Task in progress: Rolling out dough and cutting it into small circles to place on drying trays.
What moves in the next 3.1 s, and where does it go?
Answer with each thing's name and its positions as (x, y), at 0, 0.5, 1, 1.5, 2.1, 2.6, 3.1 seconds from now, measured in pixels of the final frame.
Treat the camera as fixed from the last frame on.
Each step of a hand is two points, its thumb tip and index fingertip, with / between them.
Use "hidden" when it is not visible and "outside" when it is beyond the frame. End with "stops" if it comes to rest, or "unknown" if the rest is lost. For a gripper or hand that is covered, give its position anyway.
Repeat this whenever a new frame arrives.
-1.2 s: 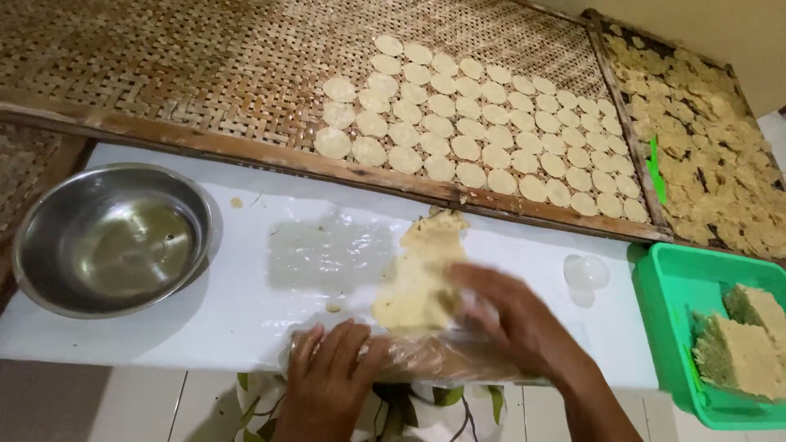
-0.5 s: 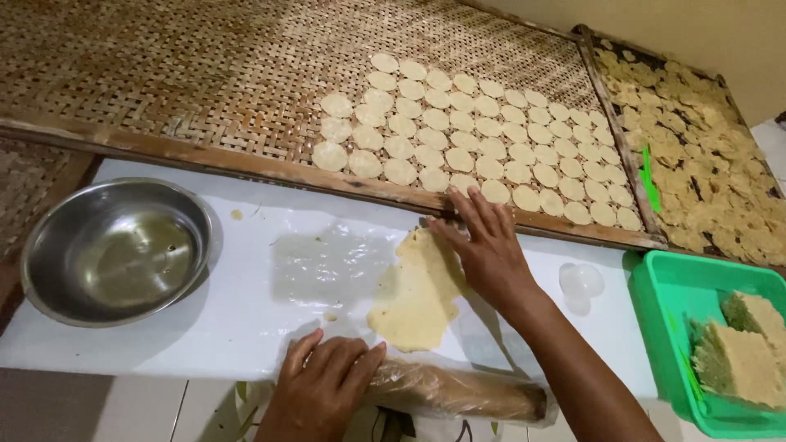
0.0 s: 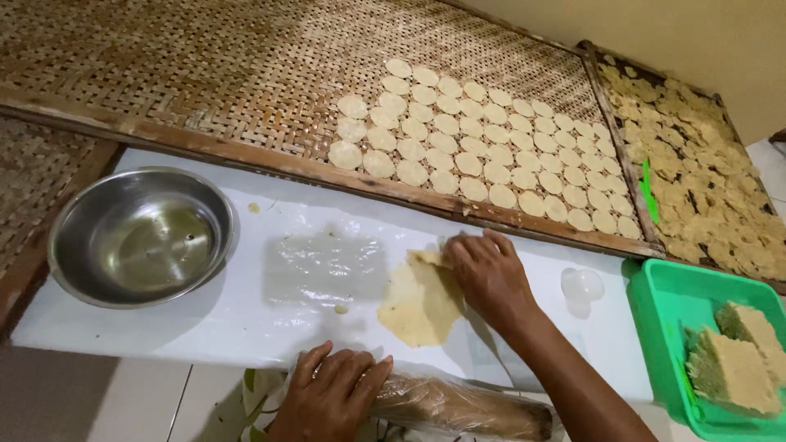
plastic-wrapped wooden rolling pin: (427, 403) (424, 411) (412, 419) (418, 420) (420, 425) (430, 323) (442, 284)
flattened yellow dough sheet: (419, 300) (422, 303) (434, 304) (434, 304) (423, 307) (455, 297) (455, 297)
left hand: (367, 394)/(381, 358) (371, 405)/(382, 364) (369, 406)/(379, 373) (366, 404)/(378, 377) (372, 407)/(384, 381) (381, 343)/(403, 280) (417, 242)/(393, 217)
right hand: (455, 268)/(452, 251) (470, 321)/(457, 297) (385, 304)/(355, 298) (465, 258)/(442, 240) (447, 296)/(455, 281) (479, 315)/(460, 302) (492, 267)/(475, 251)

